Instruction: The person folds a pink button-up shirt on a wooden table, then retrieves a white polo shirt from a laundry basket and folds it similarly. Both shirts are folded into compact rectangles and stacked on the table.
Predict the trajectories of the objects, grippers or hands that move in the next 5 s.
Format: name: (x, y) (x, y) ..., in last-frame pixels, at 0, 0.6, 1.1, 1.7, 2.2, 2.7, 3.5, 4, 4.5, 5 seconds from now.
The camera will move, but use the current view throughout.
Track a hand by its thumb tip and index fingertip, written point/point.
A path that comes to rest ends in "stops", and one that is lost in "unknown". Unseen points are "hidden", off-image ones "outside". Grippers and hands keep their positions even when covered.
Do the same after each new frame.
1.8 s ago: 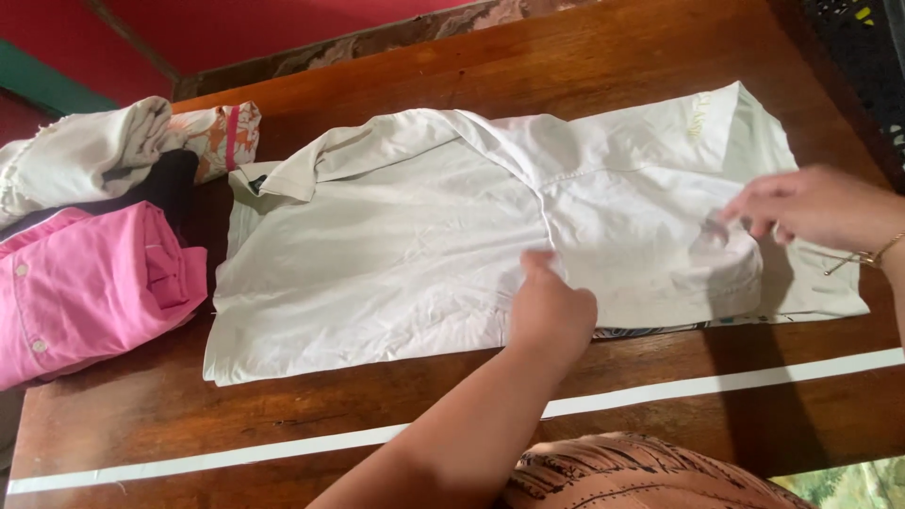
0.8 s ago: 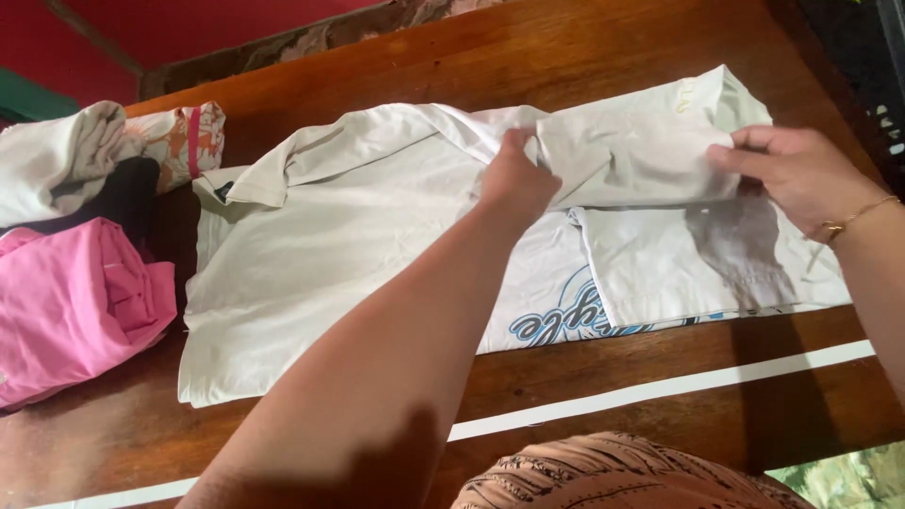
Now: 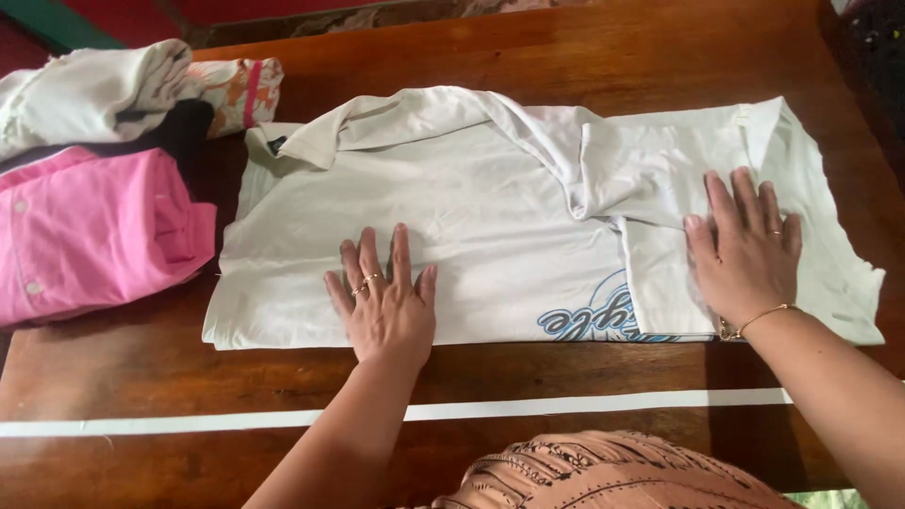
white shirt with blue print: (530, 229) (526, 253) (523, 254) (523, 245) (517, 261) (522, 260) (528, 256) (518, 243) (501, 239) (510, 242)
left hand: (429, 265)/(399, 221) (439, 318)/(399, 271) (341, 221)/(330, 205) (269, 144)/(284, 148) (258, 253)/(256, 276) (289, 185)/(282, 169) (290, 199)/(276, 178) (601, 237)/(607, 226) (628, 250)/(639, 229) (442, 238)/(463, 208)
right hand: (692, 219)/(711, 176) (742, 248)/(772, 206) (669, 203)/(674, 173) (598, 175)/(591, 180) (613, 214)/(596, 200) (671, 133)/(646, 107) (834, 163)/(858, 152) (776, 222)/(790, 238) (826, 218)/(826, 217) (751, 237)/(761, 187)

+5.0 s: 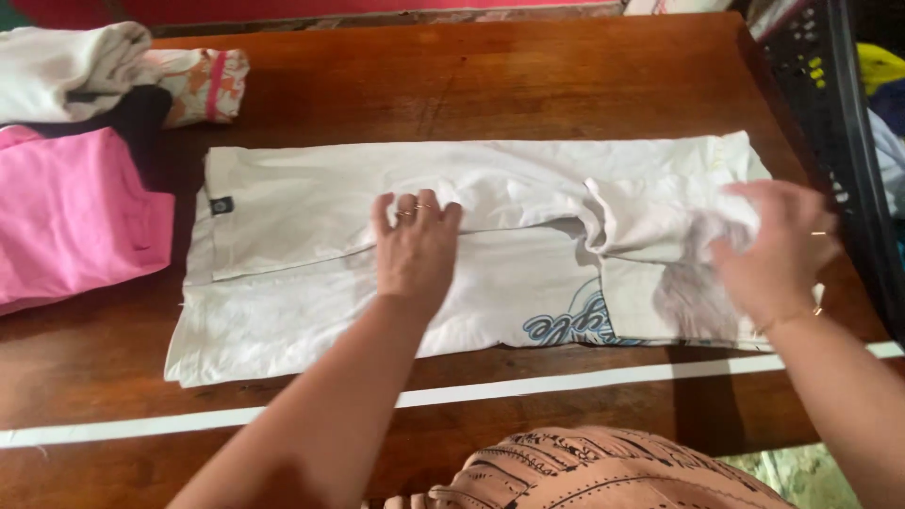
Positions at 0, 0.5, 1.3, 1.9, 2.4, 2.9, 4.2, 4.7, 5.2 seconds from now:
white shirt with blue print: (488, 247) (484, 254) (497, 251) (503, 250) (500, 249) (499, 254) (484, 255) (506, 247) (591, 244)
left hand: (426, 242)/(448, 212) (359, 258)/(382, 233) (197, 294)/(205, 251) (259, 305)/(245, 288) (227, 286)/(226, 276) (290, 274)/(249, 236) (246, 282)/(209, 249) (348, 252)/(323, 186) (451, 258)/(459, 234)
right hand: (714, 245)/(723, 199) (672, 240)/(657, 225) (662, 287)/(623, 241) (523, 275)/(514, 248) (535, 282)/(522, 245) (604, 250)/(608, 210) (297, 333)/(297, 260) (372, 225)/(358, 235) (462, 260)/(456, 260)

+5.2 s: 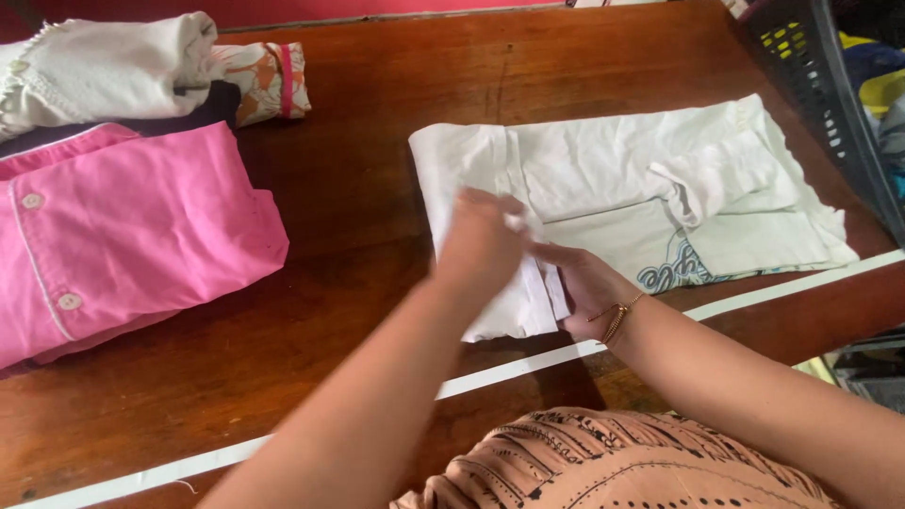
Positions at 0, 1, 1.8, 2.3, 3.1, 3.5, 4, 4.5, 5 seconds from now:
white shirt with blue print: (622, 212) (610, 218) (610, 220) (646, 208) (665, 191) (660, 189) (648, 198) (652, 194) (604, 205)
left hand: (513, 239)/(511, 217) (449, 124)/(434, 96) (428, 171)/(393, 148) (448, 126)/(407, 108) (572, 93)/(570, 86) (600, 124)/(580, 100) (610, 130)/(619, 82) (593, 154)/(593, 107) (534, 180)/(520, 148)
right hand: (526, 239)/(508, 243) (532, 247)/(533, 199) (440, 366)/(429, 315) (522, 302)/(533, 292) (655, 275)/(657, 255) (644, 291)/(624, 283) (658, 258)/(685, 207) (551, 310)/(531, 255) (597, 258)/(613, 212)

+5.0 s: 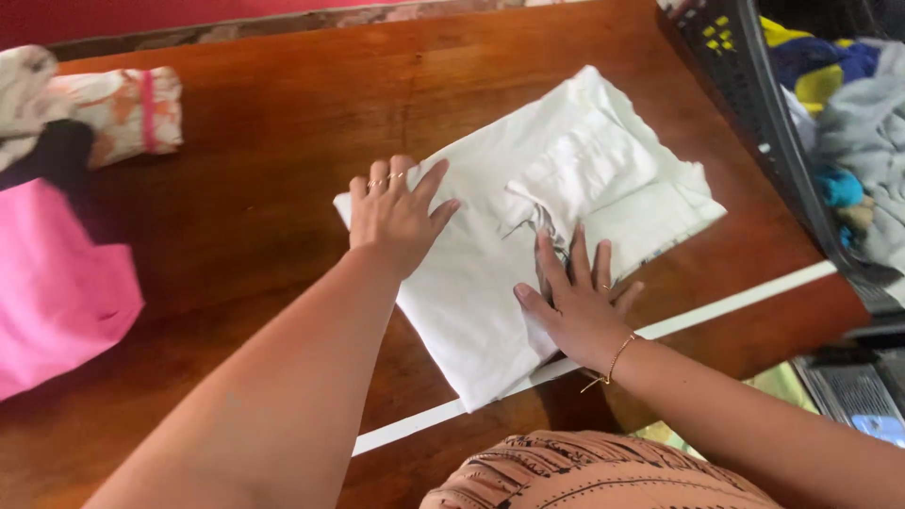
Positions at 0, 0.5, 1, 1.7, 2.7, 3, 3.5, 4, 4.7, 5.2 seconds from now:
white shirt with blue print: (526, 226) (391, 244) (368, 283) (366, 292) (358, 296) (358, 292) (338, 222) (348, 219) (362, 250) (357, 236)
left hand: (452, 202)/(438, 166) (355, 338)/(292, 311) (307, 344)/(267, 341) (260, 456)/(309, 374) (238, 446)/(280, 373) (250, 461)/(292, 382) (234, 345)/(237, 338) (238, 331)/(220, 323) (271, 314)/(177, 275) (386, 254)/(337, 205)
right hand: (516, 284)/(538, 232) (458, 273)/(409, 226) (503, 289)/(466, 255) (538, 304)/(477, 284) (537, 270)/(471, 267) (529, 292)/(469, 275) (489, 231)/(482, 231) (497, 215)/(499, 228) (491, 218)/(496, 180) (406, 277)/(381, 226)

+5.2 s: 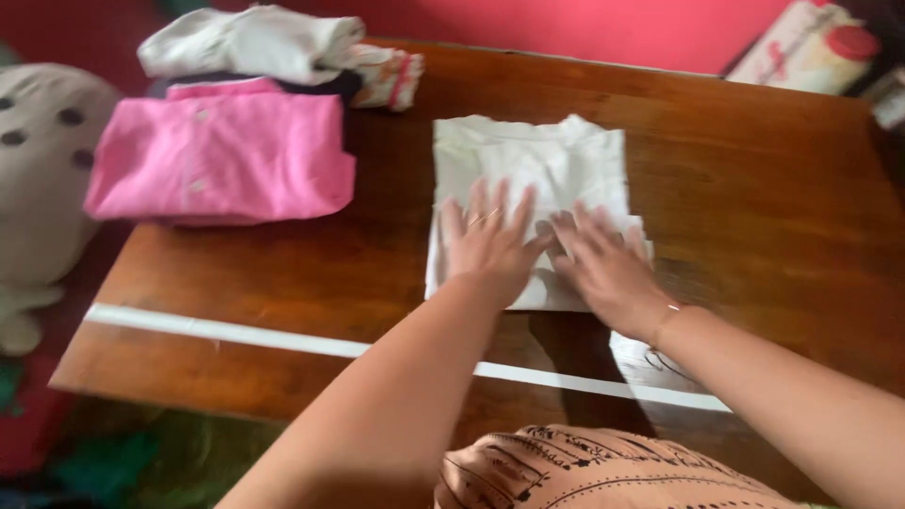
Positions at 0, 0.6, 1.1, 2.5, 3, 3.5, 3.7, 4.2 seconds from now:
white shirt with blue print: (533, 215) (508, 210) (505, 218) (534, 266) (522, 253) (530, 241) (526, 249) (529, 250)
left hand: (552, 234)/(527, 188) (533, 229)/(518, 183) (481, 325)/(492, 239) (443, 332)/(410, 266) (424, 277)/(398, 255) (426, 257)/(409, 230) (435, 261)/(409, 251) (438, 249)/(409, 229)
right hand: (558, 260)/(551, 216) (542, 249)/(545, 200) (562, 337)/(533, 240) (634, 344)/(627, 323) (619, 271)/(621, 273) (630, 244)/(632, 248) (606, 252)/(626, 252) (617, 251)/(644, 238)

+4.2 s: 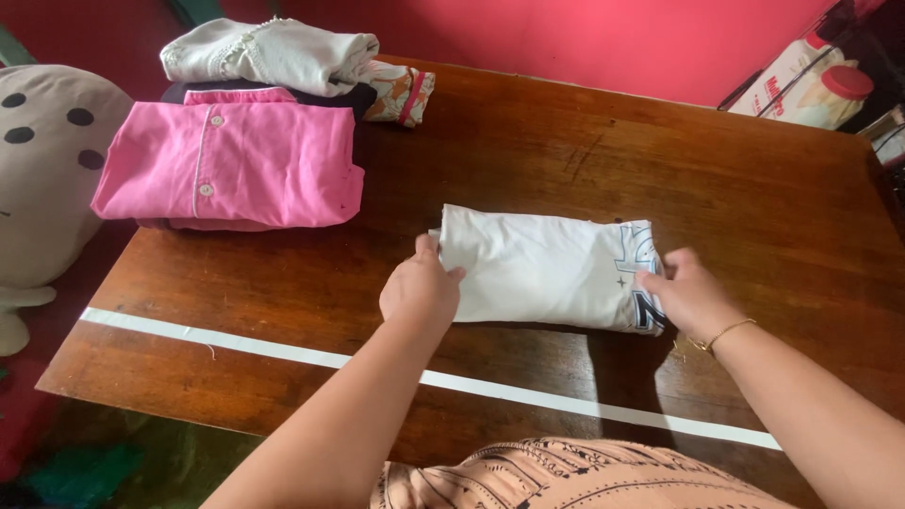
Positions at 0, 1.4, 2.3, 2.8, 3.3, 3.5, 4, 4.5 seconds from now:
white shirt with blue print: (549, 270) (562, 320) (446, 292) (250, 120) (283, 136) (299, 153) (300, 139) (302, 144)
pink button-up shirt: (231, 161) (231, 161) (231, 161) (231, 161) (231, 161) (231, 161) (228, 181) (237, 183)
left hand: (461, 267)/(433, 246) (494, 306)/(447, 304) (367, 271)/(367, 245) (163, 103)/(167, 101) (217, 134)/(193, 139) (231, 145)/(187, 162) (240, 136)/(216, 138) (241, 141)/(202, 141)
right hand: (635, 275)/(660, 262) (628, 307)/(670, 302) (534, 296)/(542, 295) (339, 100)/(370, 103) (349, 121)/(388, 112) (361, 146)/(433, 138) (373, 149)/(398, 123) (366, 161)/(412, 134)

